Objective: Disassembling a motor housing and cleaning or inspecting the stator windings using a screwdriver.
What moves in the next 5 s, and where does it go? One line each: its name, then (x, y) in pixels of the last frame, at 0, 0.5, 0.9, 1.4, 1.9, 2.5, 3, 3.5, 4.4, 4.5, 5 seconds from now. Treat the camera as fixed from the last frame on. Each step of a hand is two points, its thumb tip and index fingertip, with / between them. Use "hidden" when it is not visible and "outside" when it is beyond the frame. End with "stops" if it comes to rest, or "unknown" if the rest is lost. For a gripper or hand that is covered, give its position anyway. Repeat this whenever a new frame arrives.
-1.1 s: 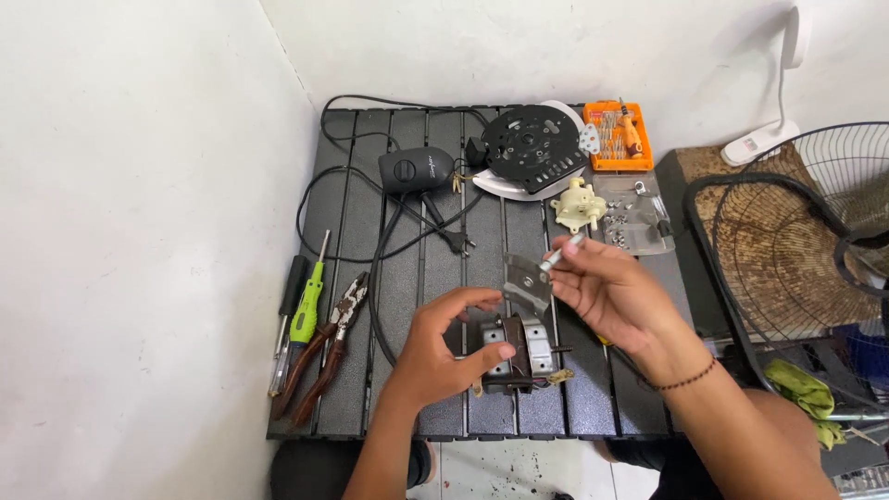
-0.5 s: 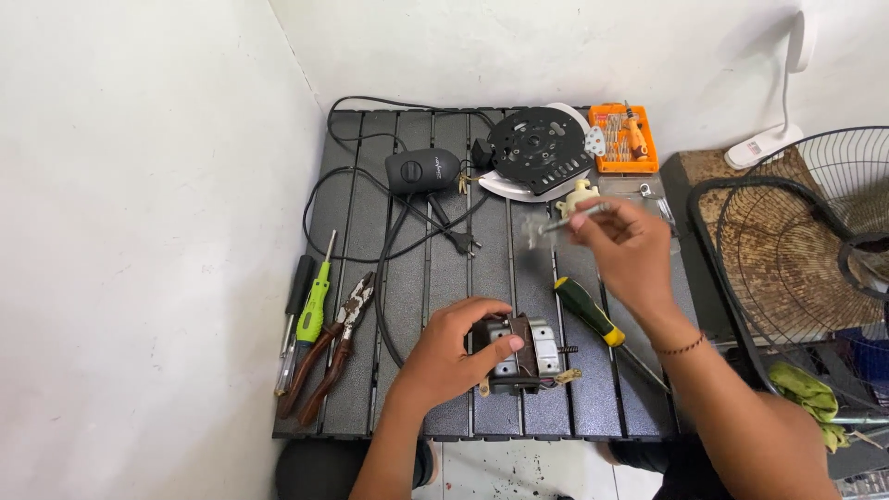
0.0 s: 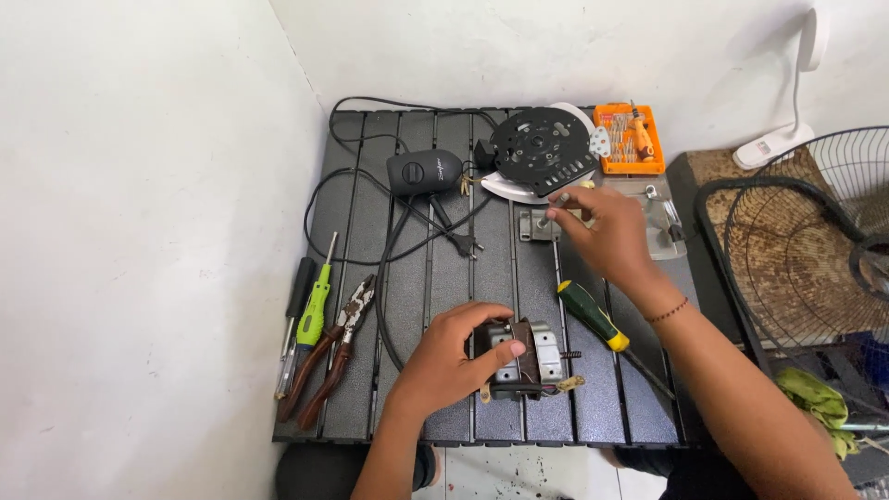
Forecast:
left hand: (519, 344)/(514, 317) (497, 368)/(485, 363) (480, 375)/(484, 380) (451, 310)/(455, 318) (465, 311)/(451, 293) (493, 378)/(479, 382) (506, 403)/(509, 322) (493, 378)/(510, 298) (521, 417)/(505, 311) (520, 419)/(503, 317) (530, 397)/(515, 318)
right hand: (548, 212)/(551, 203) (560, 224)/(560, 214) (550, 366)/(537, 370) (536, 329)/(520, 316) (530, 374)/(527, 306) (535, 389)/(526, 381) (550, 418)/(516, 415) (539, 387)/(537, 295) (537, 399)/(536, 301) (542, 407)/(534, 307) (571, 413)/(552, 310)

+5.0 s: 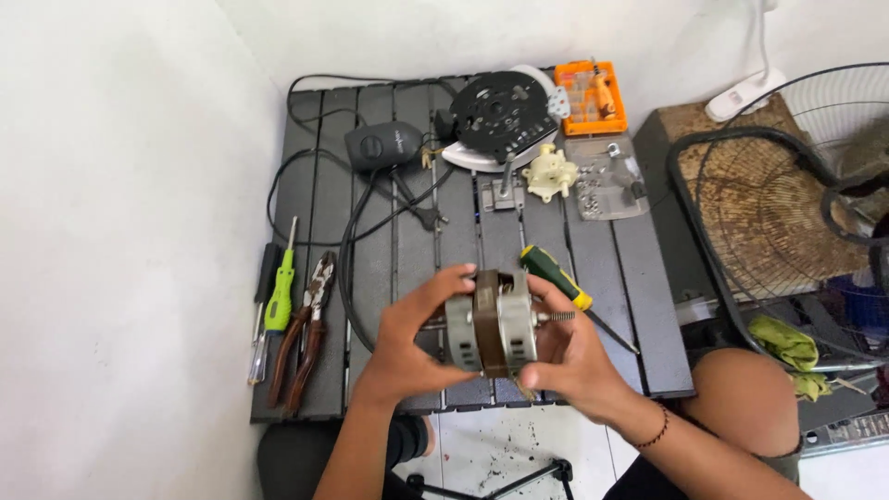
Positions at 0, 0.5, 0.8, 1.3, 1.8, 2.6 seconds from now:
electric fan motor with cable: (490, 326) (505, 353) (480, 345) (471, 336) (501, 339) (527, 336)
left hand: (490, 364)/(469, 288) (497, 411)/(486, 295) (490, 378)/(476, 287) (499, 384)/(453, 291) (521, 378)/(481, 292) (462, 315)/(459, 346)
right hand: (527, 376)/(515, 278) (495, 438)/(530, 302) (531, 396)/(542, 346) (544, 344)/(541, 326) (498, 417)/(513, 288) (538, 420)/(561, 253)

